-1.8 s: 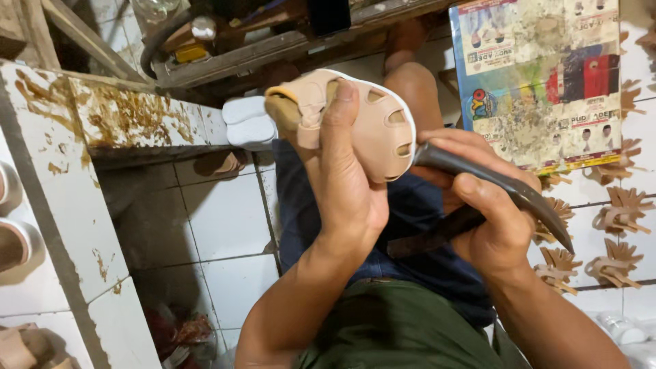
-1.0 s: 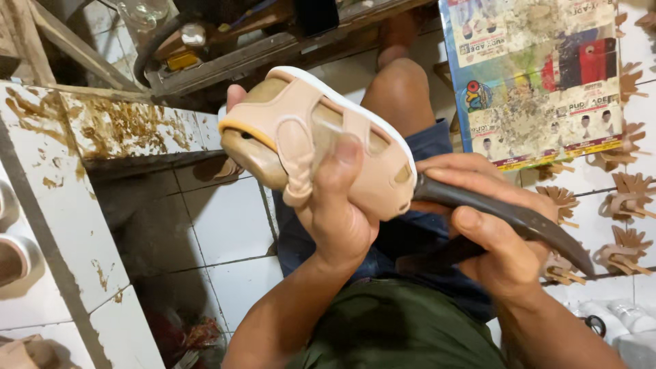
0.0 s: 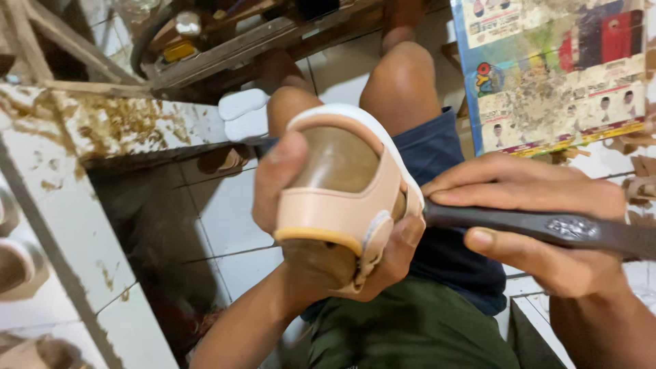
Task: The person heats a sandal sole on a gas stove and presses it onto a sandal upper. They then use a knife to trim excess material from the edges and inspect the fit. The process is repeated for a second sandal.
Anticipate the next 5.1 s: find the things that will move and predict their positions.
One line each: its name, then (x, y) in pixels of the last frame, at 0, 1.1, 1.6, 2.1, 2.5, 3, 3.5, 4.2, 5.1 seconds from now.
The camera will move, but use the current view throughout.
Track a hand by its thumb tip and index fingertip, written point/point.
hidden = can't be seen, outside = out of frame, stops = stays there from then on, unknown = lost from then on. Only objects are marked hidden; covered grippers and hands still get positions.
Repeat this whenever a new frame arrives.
pink sandal with white sole on a last: (346, 197) (364, 166) (371, 169) (375, 176) (374, 172) (371, 174) (377, 181) (420, 173) (428, 217)
dark metal T-shaped cobbler's hammer: (538, 228) (484, 174) (487, 164) (486, 137) (492, 157) (476, 155) (489, 132) (512, 102) (523, 107)
left hand: (295, 146)/(374, 148) (352, 160)/(353, 127) (366, 166)/(372, 125) (381, 169)/(384, 136) (370, 167)/(377, 129) (376, 176)/(380, 131) (394, 198)/(393, 148) (454, 223)/(418, 127) (456, 266)/(442, 187)
right hand: (464, 227)/(440, 189) (439, 190)/(425, 177) (453, 183)/(432, 174) (439, 178)/(418, 170) (451, 190)/(430, 174) (438, 178)/(419, 164) (444, 171)/(421, 163) (487, 119)/(495, 78) (437, 273)/(438, 165)

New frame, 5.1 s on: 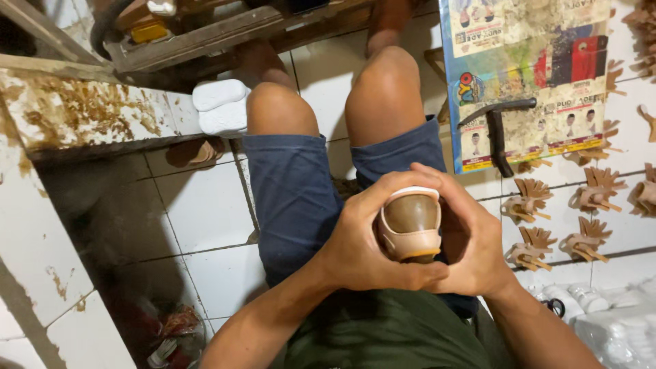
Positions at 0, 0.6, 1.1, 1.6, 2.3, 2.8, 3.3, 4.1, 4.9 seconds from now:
pink sandal with white sole on a last: (411, 223) (404, 237) (412, 232) (447, 186) (428, 130) (442, 164) (438, 159) (413, 221) (403, 232)
left hand: (437, 273)/(427, 194) (435, 282)/(418, 204) (448, 271)/(422, 191) (394, 159)/(407, 125) (421, 118)/(434, 98) (438, 194)/(443, 133) (395, 147)/(420, 102) (413, 260)/(365, 201) (389, 270)/(359, 202)
right hand: (419, 279)/(421, 170) (415, 288)/(412, 183) (424, 280)/(415, 183) (420, 245)/(451, 224) (432, 142)/(449, 84) (455, 174)/(447, 129) (415, 203)/(453, 158) (420, 235)/(453, 213) (434, 237)/(428, 237)

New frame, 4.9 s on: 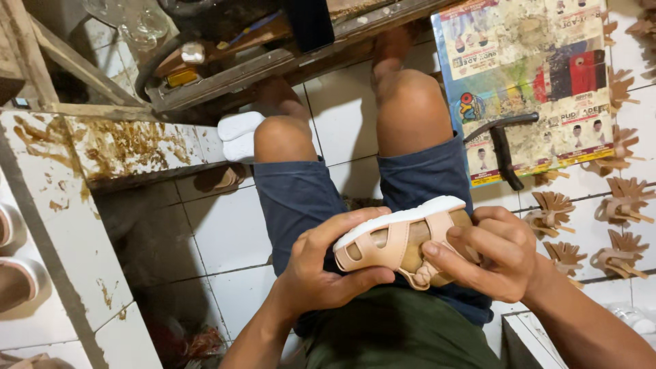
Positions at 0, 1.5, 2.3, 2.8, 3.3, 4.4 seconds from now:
pink sandal with white sole on a last: (405, 243) (384, 250) (391, 247) (395, 259) (362, 244) (247, 211)
left hand: (393, 278)/(360, 216) (364, 286)/(380, 192) (414, 300)/(398, 205) (415, 305)/(392, 189) (365, 300)/(351, 211) (237, 226)/(208, 179)
right hand: (438, 248)/(429, 248) (434, 227)/(400, 199) (405, 304)/(398, 189) (400, 313)/(383, 215) (378, 260)/(369, 206) (249, 121)/(256, 131)

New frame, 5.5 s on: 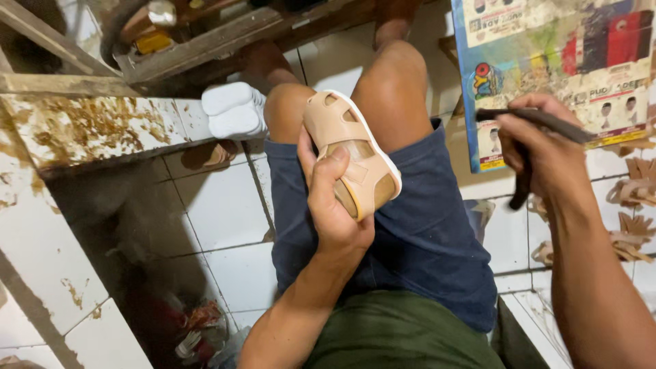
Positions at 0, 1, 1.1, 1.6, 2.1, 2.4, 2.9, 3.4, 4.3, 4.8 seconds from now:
pink sandal with white sole on a last: (351, 154) (347, 156) (346, 159) (354, 160) (347, 198) (352, 188) (348, 186) (349, 189) (389, 221) (397, 210)
dark metal T-shaped cobbler's hammer: (528, 131) (480, 204) (481, 203) (487, 171) (532, 110) (542, 118) stops
left hand: (334, 155)/(313, 111) (340, 167)/(315, 113) (350, 176)/(315, 115) (365, 186)/(325, 113) (331, 219)/(317, 133) (332, 196)/(330, 132) (332, 208)/(308, 127) (340, 213)/(315, 132) (412, 249)/(358, 172) (412, 231)/(349, 194)
right hand: (505, 116)/(506, 100) (440, 202)/(415, 186) (442, 198)/(417, 186) (419, 189)/(401, 176) (516, 104)/(534, 83) (485, 138)/(505, 96) (432, 221)/(393, 159) (431, 237)/(409, 164) (404, 286)/(404, 183) (425, 282)/(408, 217)

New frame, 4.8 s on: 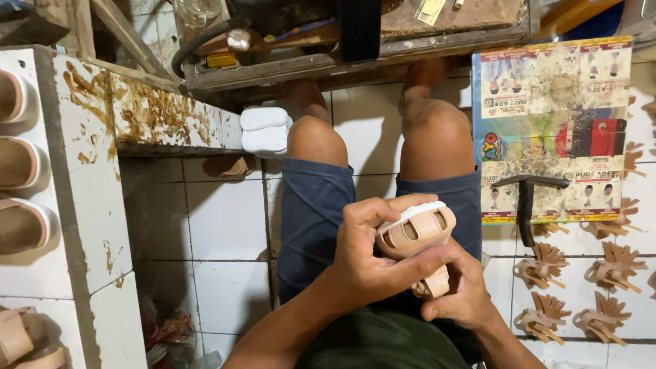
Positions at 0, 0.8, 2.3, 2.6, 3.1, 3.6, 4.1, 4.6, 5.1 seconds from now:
pink sandal with white sole on a last: (418, 241) (457, 225) (505, 130) (469, 168) (472, 194) (389, 243) (118, 360) outside (20, 274)
pink soleless sandal upper on a last: (23, 336) (23, 336) (23, 336) (23, 336) (23, 336) (23, 336) (23, 336) (180, 204) (403, 145)
left hand: (437, 256)/(390, 215) (419, 257)/(381, 172) (518, 110)/(529, 107) (489, 181)/(490, 146) (490, 197)/(504, 175) (357, 271)/(394, 228) outside/(28, 345) (6, 311)/outside outside
right hand: (431, 314)/(419, 254) (491, 267)/(488, 203) (524, 162)/(499, 166) (513, 173)/(536, 116) (489, 198)/(493, 158) (421, 184)/(405, 152) (151, 271)/(89, 232) (201, 213)/(171, 158) (425, 109)/(393, 104)

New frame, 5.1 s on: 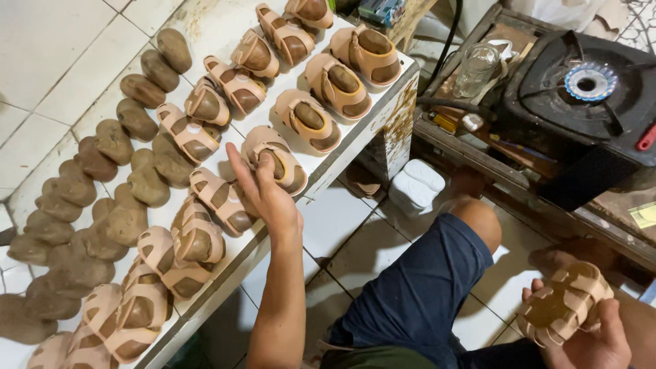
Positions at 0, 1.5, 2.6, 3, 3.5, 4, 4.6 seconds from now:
pink soleless sandal upper on a last: (564, 303) outside hidden hidden outside outside (651, 255)
left hand: (262, 157)/(228, 143) (477, 266)/(485, 253) (379, 292)/(380, 285) (378, 288)/(379, 279) (402, 285)/(404, 273) (430, 204)/(431, 187) (405, 245)/(406, 233)
right hand: (625, 298)/(578, 267) outside outside outside outside outside outside/(652, 223)

